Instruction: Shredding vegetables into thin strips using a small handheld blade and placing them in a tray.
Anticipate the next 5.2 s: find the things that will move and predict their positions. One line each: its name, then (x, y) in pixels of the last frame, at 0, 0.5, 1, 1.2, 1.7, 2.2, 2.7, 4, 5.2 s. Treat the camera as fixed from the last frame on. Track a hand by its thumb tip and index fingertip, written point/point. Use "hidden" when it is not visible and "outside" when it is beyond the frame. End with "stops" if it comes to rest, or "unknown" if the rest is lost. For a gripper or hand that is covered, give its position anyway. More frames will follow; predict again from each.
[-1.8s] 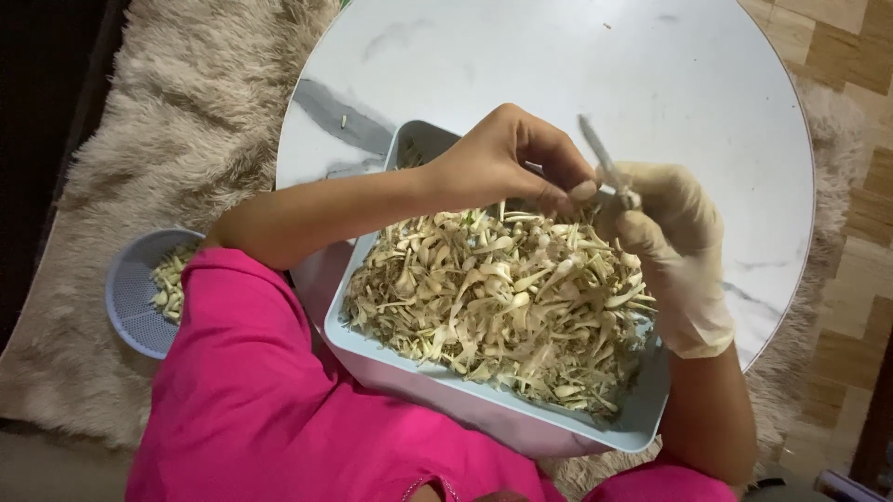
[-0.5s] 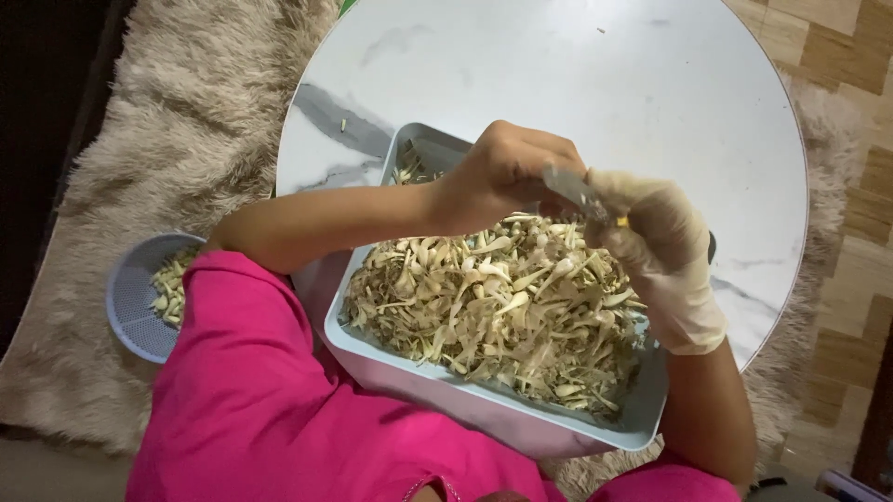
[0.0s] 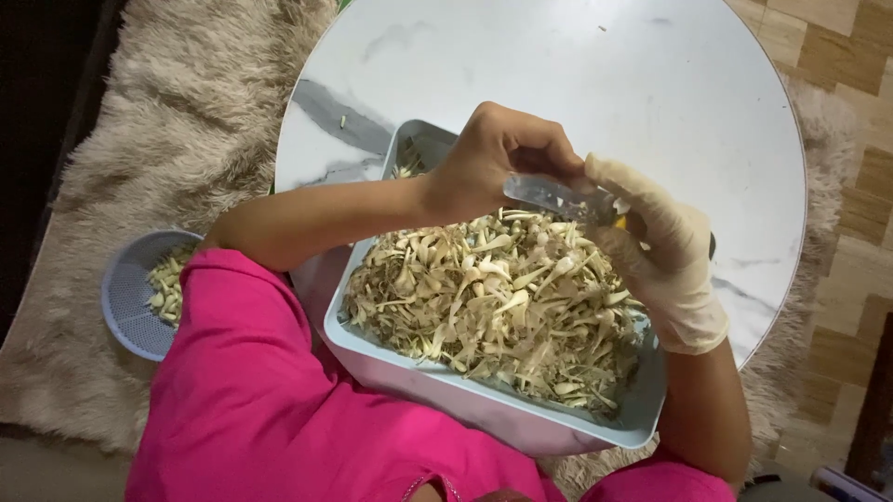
small knife with yellow handle: (600, 212) (593, 216) (582, 220) (580, 219) (633, 208) (594, 218) (589, 223) (597, 209) (625, 209)
left hand: (584, 196)/(582, 179) (582, 196)/(576, 195) (581, 202)/(570, 207) (579, 204)/(567, 209) (579, 208)/(575, 196) (581, 205)/(569, 194) (578, 211)/(569, 201) (584, 203)/(590, 183) (572, 200)/(583, 173)
right hand: (585, 235)/(594, 165) (569, 236)/(571, 188) (564, 238)/(567, 209) (566, 236)/(571, 209) (623, 225)/(641, 146) (584, 247)/(595, 180) (582, 256)/(585, 208) (578, 234)/(585, 183) (623, 242)/(627, 149)

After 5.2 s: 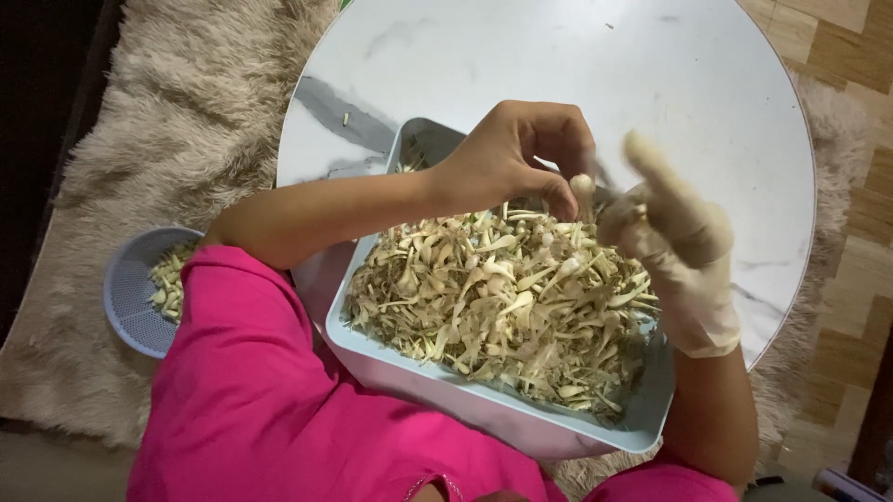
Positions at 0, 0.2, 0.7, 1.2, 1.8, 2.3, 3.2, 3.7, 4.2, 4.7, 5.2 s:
small knife with yellow handle: (631, 209) (599, 231) (620, 212) (594, 220) (586, 212) (585, 259) (600, 239) (596, 215) (601, 226) (612, 225) (595, 202)
pale garlic clove: (582, 192) (578, 195) (583, 183) (583, 169) (576, 153) (585, 148) (574, 196) (572, 187) (573, 189) hidden hidden
left hand: (577, 200)/(589, 173) (575, 206)/(578, 180) (574, 188)/(583, 166) (573, 183)/(577, 156) (566, 149)/(576, 134) (575, 155)/(599, 119) (569, 209)/(563, 184) (565, 189)/(562, 175) (568, 205)/(563, 180) (573, 208)/(582, 185) (572, 200)/(580, 184)
right hand: (628, 243)/(634, 149) (595, 265)/(593, 182) (619, 256)/(626, 157) (580, 255)/(605, 153) (587, 221)/(588, 199) (571, 273)/(570, 243) (599, 265)/(591, 178) (599, 246)/(593, 188) (588, 251)/(592, 192) (607, 249)/(599, 166) (601, 239)/(601, 188)

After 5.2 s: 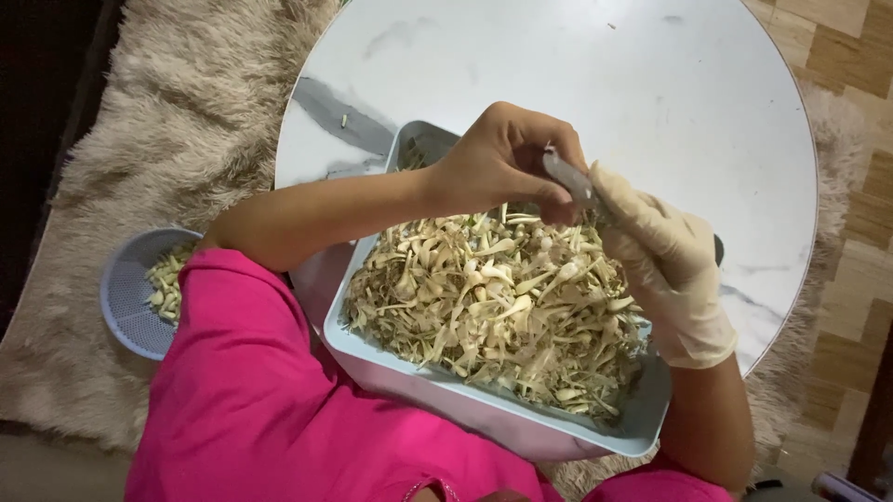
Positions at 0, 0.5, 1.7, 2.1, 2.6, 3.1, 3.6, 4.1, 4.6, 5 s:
small knife with yellow handle: (597, 204) (633, 217) (601, 231) (684, 191) (614, 218) (614, 213) (605, 230) (599, 232) (597, 222) (612, 217)
pale garlic clove: hidden hidden (590, 197) (593, 187) (597, 172) (593, 185) (589, 196) hidden hidden hidden
left hand: (574, 202)/(582, 186) (581, 204)/(598, 176) (588, 213)/(585, 210) (579, 185)/(626, 162) (577, 190)/(570, 162) (577, 197)/(597, 170) (581, 219)/(574, 206) (584, 219)/(577, 214) (585, 214)/(587, 211) (579, 190)/(603, 181)
right hand: (602, 241)/(603, 190) (612, 247)/(635, 168) (586, 255)/(596, 224) (672, 217)/(683, 188) (602, 256)/(644, 137) (607, 255)/(628, 191) (596, 269)/(600, 214) (579, 254)/(594, 213) (589, 247)/(591, 209) (609, 248)/(627, 150)

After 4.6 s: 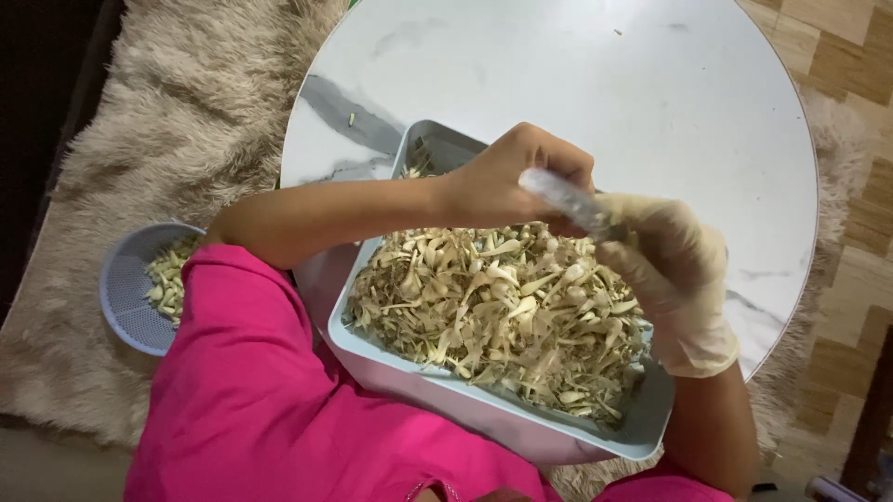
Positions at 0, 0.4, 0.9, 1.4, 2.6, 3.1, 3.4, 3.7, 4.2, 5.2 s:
small knife with yellow handle: (603, 223) (618, 218) (622, 203) (598, 198) (587, 204) (588, 199) (584, 200) (581, 204) (586, 205) (590, 204)
round blue plastic colander: (163, 289) (163, 289) (163, 289) (163, 289) (179, 306) (195, 323) (234, 319) (231, 320) (176, 271) (176, 271)
left hand: (590, 215)/(592, 212) (584, 191)/(609, 182) (421, 137)/(411, 129) (217, 323)/(207, 327) (258, 292)/(249, 319) (275, 324)/(264, 328) (308, 313)/(297, 337) (305, 320)/(296, 331) (230, 300)/(239, 308) (155, 344)/(138, 354)
right hand: (594, 248)/(596, 210) (614, 250)/(634, 151) (618, 241)/(624, 165) (594, 238)/(592, 173) (582, 240)/(582, 172) (587, 238)/(580, 174) (584, 237)/(577, 174) (581, 242)/(573, 177) (583, 238)/(577, 176) (589, 236)/(580, 169)

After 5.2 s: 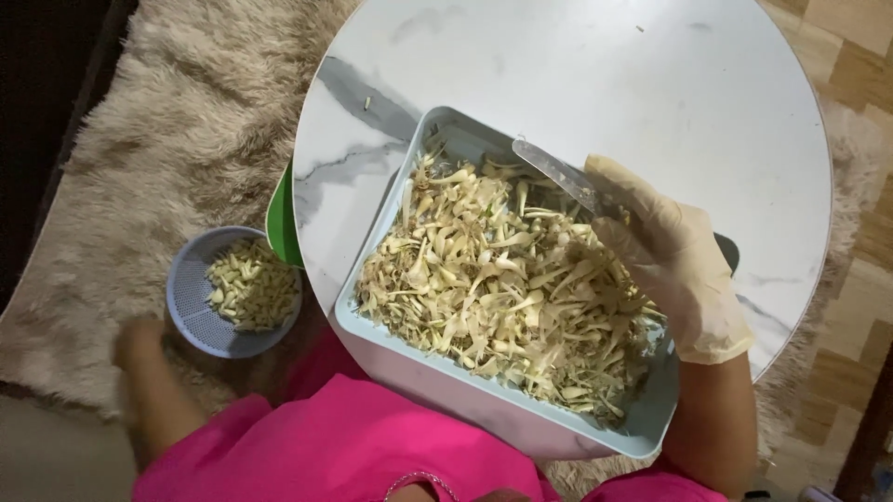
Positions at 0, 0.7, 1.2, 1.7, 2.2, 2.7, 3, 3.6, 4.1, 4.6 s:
small knife with yellow handle: (600, 202) (601, 204) (597, 208) (620, 223) (594, 241) (603, 253) (589, 257) (580, 259) (575, 262) (577, 268)
left hand: (167, 326)/(150, 335) (444, 185)/(447, 172) (469, 179)/(480, 166) (563, 212)/(577, 189) (559, 216)/(575, 194) (561, 214)/(584, 183) (558, 209)/(580, 184) (555, 221)/(578, 188) (554, 218)/(568, 194) (554, 222)/(570, 205)
right hand: (598, 234)/(592, 167) (598, 237)/(597, 164) (589, 240)/(588, 170) (619, 258)/(630, 156) (600, 270)/(589, 218) (592, 286)/(615, 191) (586, 294)/(572, 230) (576, 300)/(568, 231) (574, 288)/(561, 240) (575, 298)/(564, 246)

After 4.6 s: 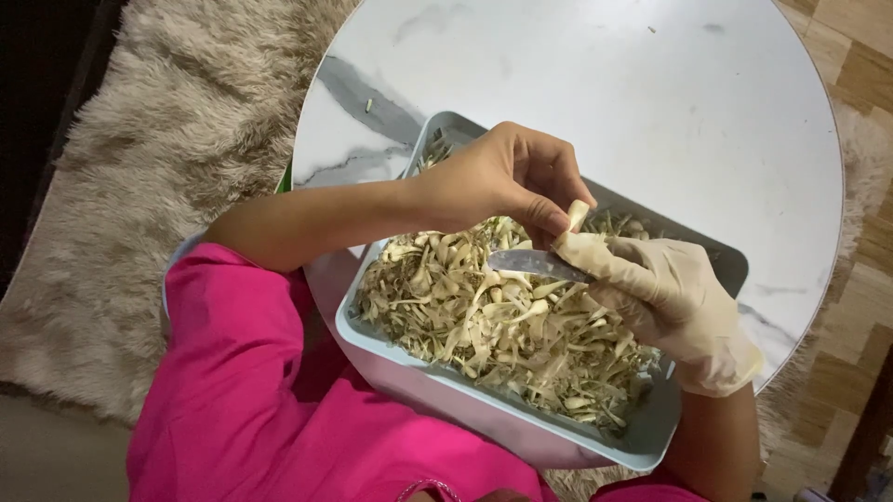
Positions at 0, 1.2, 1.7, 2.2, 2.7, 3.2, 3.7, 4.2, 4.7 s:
small knife with yellow handle: (586, 273) (585, 259) (604, 230) (633, 248) (599, 241) (594, 239) (640, 240) (594, 250) (596, 254)
pale garlic clove: (576, 218) (578, 206) (581, 198) (579, 209) (579, 216) (579, 223) (579, 229) hidden hidden
left hand: (565, 230)/(582, 211) (570, 218)/(579, 198) (569, 209)/(584, 193) (566, 220)/(589, 200) (560, 217)/(599, 192) (560, 225)/(594, 207) (570, 236)/(592, 230) (559, 225)/(585, 209) (563, 233)/(560, 184)
right hand: (583, 303)/(573, 252) (596, 288)/(573, 232) (615, 273)/(618, 220) (631, 288)/(634, 208) (615, 250)/(607, 198) (603, 263)/(597, 199) (633, 274)/(636, 203) (589, 290)/(592, 223) (605, 295)/(601, 236)

